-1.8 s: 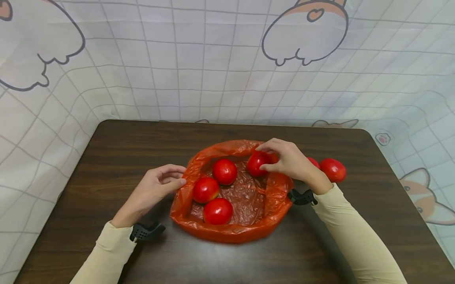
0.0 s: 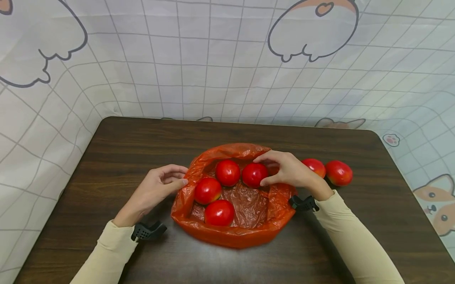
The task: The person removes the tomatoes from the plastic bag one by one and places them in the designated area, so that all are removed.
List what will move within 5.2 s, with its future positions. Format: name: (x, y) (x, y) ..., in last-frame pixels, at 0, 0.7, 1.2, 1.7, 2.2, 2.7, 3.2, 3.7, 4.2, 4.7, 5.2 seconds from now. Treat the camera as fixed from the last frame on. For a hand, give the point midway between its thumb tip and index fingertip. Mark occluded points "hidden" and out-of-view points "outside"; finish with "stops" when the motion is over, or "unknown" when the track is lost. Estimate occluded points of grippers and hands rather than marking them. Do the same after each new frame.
red tomato: (255, 174) (255, 176) (262, 173) (274, 171) (289, 171) (306, 175) (316, 182) (318, 190) (314, 194) stops
right hand: (256, 172) (257, 173) (263, 171) (275, 168) (289, 169) (306, 174) (315, 179) (317, 187) (312, 192) (309, 191) (315, 189)

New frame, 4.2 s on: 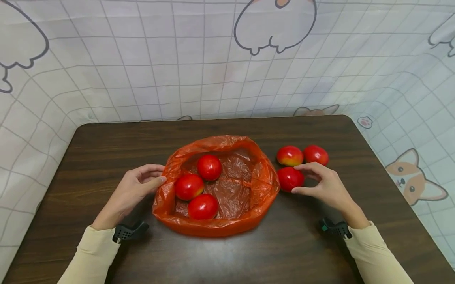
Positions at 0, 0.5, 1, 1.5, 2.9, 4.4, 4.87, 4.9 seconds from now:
right hand: (290, 178) (288, 178) (293, 175) (284, 162) (218, 152) (210, 167) (214, 167) (214, 167)

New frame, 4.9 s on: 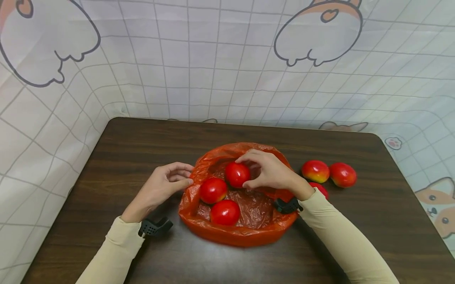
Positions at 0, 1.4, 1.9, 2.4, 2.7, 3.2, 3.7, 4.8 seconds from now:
red tomato: (237, 174) (277, 164) (298, 164) (322, 171) (334, 177) (350, 188) (349, 196) (342, 200)
right hand: (239, 173) (277, 164) (299, 165) (321, 170) (333, 177) (347, 187) (345, 195) (339, 196)

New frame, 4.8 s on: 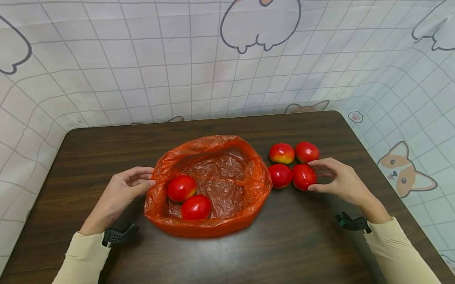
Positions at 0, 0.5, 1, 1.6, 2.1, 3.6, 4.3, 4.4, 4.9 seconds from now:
red tomato with yellow patch: (182, 188) (182, 188) (182, 188) (182, 188) (182, 188) (181, 188) (186, 181) (188, 180) (199, 170)
right hand: (304, 175) (303, 166) (278, 157) (240, 151) (213, 161) (186, 183) (190, 177) (192, 176) (204, 167)

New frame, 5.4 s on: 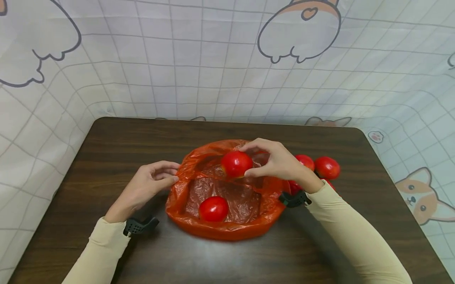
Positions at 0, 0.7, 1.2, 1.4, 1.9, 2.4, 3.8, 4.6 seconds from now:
red tomato with yellow patch: (237, 164) (265, 159) (283, 158) (289, 159) (305, 156) (327, 155) (355, 167) (350, 173)
right hand: (241, 162) (271, 159) (287, 159) (293, 159) (308, 156) (327, 156) (354, 168) (349, 173)

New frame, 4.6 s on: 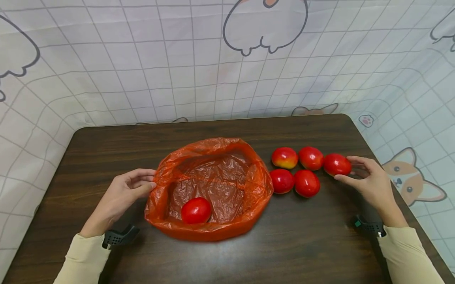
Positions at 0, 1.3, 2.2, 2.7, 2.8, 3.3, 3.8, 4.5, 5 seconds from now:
red tomato: (196, 211) (196, 211) (196, 211) (196, 211) (196, 211) (196, 211) (196, 212) (197, 211) (201, 201)
right hand: (337, 165) (282, 158) (236, 159) (211, 171) (205, 177) (199, 196) (198, 204) (198, 207) (204, 196)

